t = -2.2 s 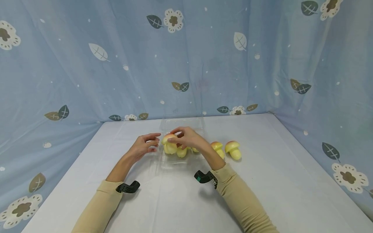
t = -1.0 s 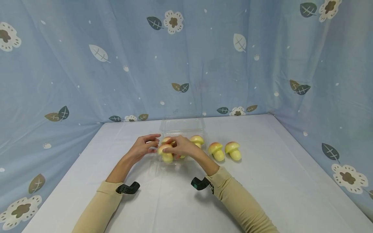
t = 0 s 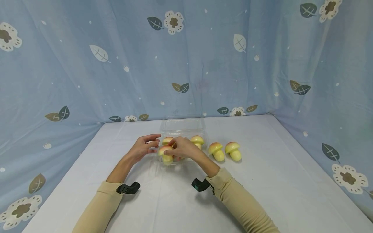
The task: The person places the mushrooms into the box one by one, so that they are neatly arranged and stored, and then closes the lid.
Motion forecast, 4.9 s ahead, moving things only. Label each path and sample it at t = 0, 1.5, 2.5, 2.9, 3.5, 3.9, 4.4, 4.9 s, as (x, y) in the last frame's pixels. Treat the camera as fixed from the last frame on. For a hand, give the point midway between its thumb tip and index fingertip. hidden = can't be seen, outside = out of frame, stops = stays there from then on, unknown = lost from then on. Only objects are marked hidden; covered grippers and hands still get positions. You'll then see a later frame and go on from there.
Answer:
right hand: (164, 151) (171, 145) (168, 144) (170, 152) (170, 150) (178, 142) (193, 136) (204, 135)

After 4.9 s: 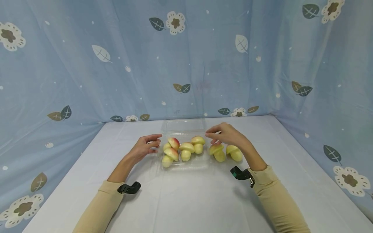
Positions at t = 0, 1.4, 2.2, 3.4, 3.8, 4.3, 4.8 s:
right hand: (205, 135) (229, 136) (234, 139) (231, 146) (231, 147) (232, 146) (234, 143)

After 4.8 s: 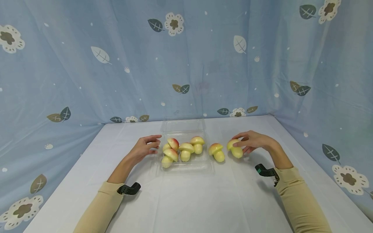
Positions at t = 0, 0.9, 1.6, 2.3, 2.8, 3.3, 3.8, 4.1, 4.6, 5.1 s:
yellow toy mushroom with reddish cap: (235, 148) (233, 143) (226, 143) (219, 144) (210, 143) (202, 144) (198, 145) (195, 148) (192, 150) (189, 152)
right hand: (233, 143) (230, 138) (225, 138) (217, 138) (207, 137) (199, 138) (194, 141) (192, 143) (189, 146) (186, 147)

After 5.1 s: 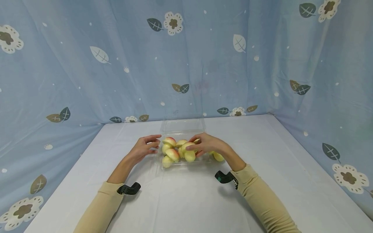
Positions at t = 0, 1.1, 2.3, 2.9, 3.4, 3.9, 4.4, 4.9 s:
right hand: (186, 147) (186, 151) (190, 148) (194, 143) (202, 141) (208, 139) (214, 139) (217, 139)

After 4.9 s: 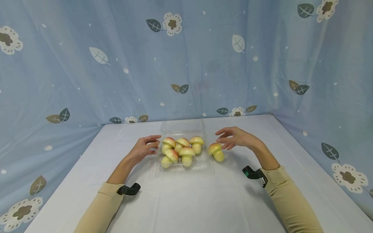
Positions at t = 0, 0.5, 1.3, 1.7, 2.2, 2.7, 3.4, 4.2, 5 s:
right hand: (216, 139) (218, 139) (218, 143) (216, 145) (215, 148) (214, 150) (214, 150) (215, 150) (217, 146)

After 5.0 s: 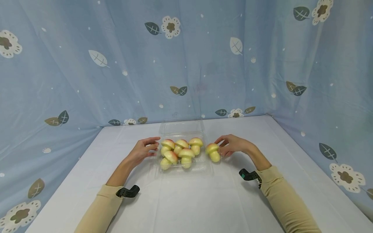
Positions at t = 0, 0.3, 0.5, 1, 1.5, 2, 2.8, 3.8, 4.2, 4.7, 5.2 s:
yellow toy mushroom with reddish cap: (213, 152) (212, 151) (212, 151) (216, 147) (217, 143) (218, 140) (214, 138) (203, 143) (202, 145) (200, 149) (200, 151)
right hand: (216, 147) (211, 147) (211, 148) (215, 144) (216, 140) (217, 137) (213, 135) (202, 139) (200, 142) (198, 145) (198, 148)

